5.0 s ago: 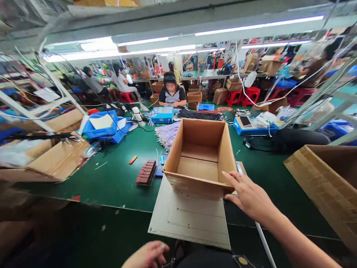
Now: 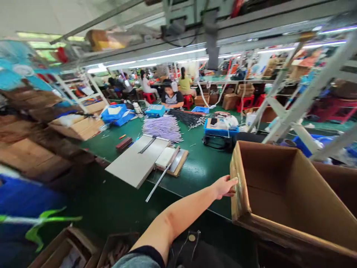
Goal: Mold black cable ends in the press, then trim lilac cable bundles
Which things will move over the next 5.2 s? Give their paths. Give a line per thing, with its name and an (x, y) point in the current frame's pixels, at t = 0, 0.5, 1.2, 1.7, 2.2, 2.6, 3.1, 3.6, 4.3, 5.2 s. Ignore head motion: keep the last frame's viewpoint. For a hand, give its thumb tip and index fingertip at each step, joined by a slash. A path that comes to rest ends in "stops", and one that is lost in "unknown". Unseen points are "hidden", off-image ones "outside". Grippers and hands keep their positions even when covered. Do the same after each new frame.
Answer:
open brown cardboard box: (290, 197) (250, 177) stops
guillotine paper cutter with metal lever: (139, 159) (139, 159) (130, 158) (129, 148) (134, 158) (138, 160) stops
yellow lighter: hidden hidden hidden (135, 145) (135, 145) (135, 145) (135, 145) (137, 143) (150, 135) hidden
left hand: (240, 180)/(233, 176) (121, 229)/(125, 225) (100, 199)/(102, 197) (113, 168)/(114, 170) (114, 169)/(119, 172) (91, 156)/(95, 159) (102, 159)/(108, 161) (109, 150)/(113, 152) (108, 156)/(112, 159) unknown

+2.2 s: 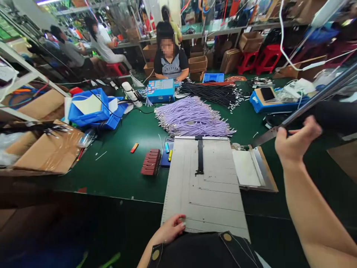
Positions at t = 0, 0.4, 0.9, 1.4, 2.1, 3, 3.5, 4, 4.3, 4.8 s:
yellow lighter: (170, 155) (170, 155) (170, 155) (172, 152) (193, 134) hidden hidden hidden hidden hidden
left hand: (187, 224)/(187, 216) (112, 211)/(116, 205) (139, 207)/(144, 201) (138, 184)/(141, 181) (143, 194)/(145, 191) unknown
right hand: (268, 134)/(287, 122) (200, 160)/(201, 156) (173, 142)/(173, 140) (166, 156)/(167, 156) (186, 134)/(191, 133) (194, 138)/(197, 134) (195, 137)/(196, 135) (201, 162)/(206, 160) (195, 164)/(203, 162) (198, 163)/(204, 166)

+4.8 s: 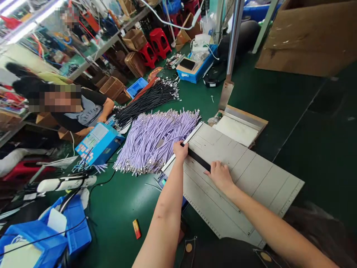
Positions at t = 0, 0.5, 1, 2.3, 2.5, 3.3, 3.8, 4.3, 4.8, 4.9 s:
black plastic guide bar: (198, 159) (180, 183) (202, 206) hidden hidden hidden hidden hidden hidden hidden
left hand: (187, 143)/(184, 142) (165, 164)/(162, 160) (212, 224)/(216, 210) unknown
right hand: (206, 172)/(213, 168) (201, 193)/(203, 190) (215, 229)/(212, 225) unknown

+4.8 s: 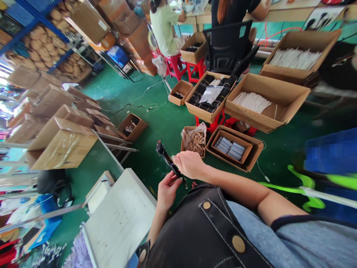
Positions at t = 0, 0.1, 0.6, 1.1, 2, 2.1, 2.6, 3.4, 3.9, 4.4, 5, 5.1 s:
black plastic guide bar: (171, 163) (171, 164) (170, 164) (169, 164) (170, 165) (170, 165) (169, 165) (133, 176) (132, 178) (133, 177) (131, 179) (130, 180)
left hand: (182, 178)/(178, 168) (182, 179)/(179, 169) (182, 180)/(179, 170) (182, 180)/(179, 170) (183, 181)/(180, 172) (183, 181)/(180, 172) (183, 181)/(179, 172) (163, 177)/(150, 167) stops
right hand: (174, 157)/(178, 164) (173, 157)/(178, 164) (173, 152)/(178, 159) (173, 156)/(178, 163) (170, 153)/(176, 160) (171, 152)/(176, 160) (171, 154)/(177, 161) (178, 164)/(183, 172) (175, 165)/(180, 170) stops

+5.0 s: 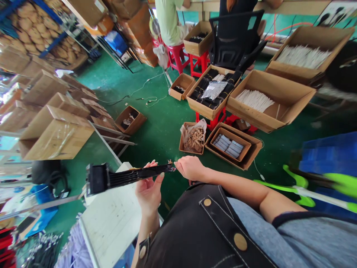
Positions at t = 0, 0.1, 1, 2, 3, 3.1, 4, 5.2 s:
black plastic guide bar: (129, 176) (128, 177) (136, 175) (134, 174) (131, 181) (130, 182) (61, 261) (82, 224)
yellow lighter: hidden hidden hidden hidden hidden hidden (88, 223) (52, 228)
left hand: (162, 174)/(148, 164) (162, 174)/(147, 164) (166, 174)/(156, 166) (164, 174)/(153, 165) (162, 177)/(151, 169) (161, 176)/(149, 169) (81, 243)/(86, 244) (95, 214)/(98, 215)
right hand: (175, 163)/(180, 167) (175, 164)/(180, 168) (171, 156)/(177, 160) (173, 157)/(179, 160) (170, 157)/(176, 160) (169, 157)/(175, 160) (126, 203)/(125, 204) (83, 234)/(86, 234)

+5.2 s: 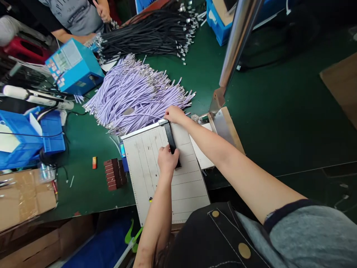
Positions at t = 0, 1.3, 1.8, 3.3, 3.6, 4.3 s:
black plastic guide bar: (170, 139) (171, 139) (174, 146) stops
yellow lighter: (151, 200) (151, 200) (151, 200) outside outside outside
left hand: (175, 150)/(174, 150) (177, 149)/(171, 146) (176, 152)/(173, 126) outside/(121, 267) unknown
right hand: (165, 117)/(165, 117) (165, 118)/(165, 117) (166, 118)/(166, 117) (160, 248)/(155, 245) outside/(163, 267) (104, 221)/(106, 213)

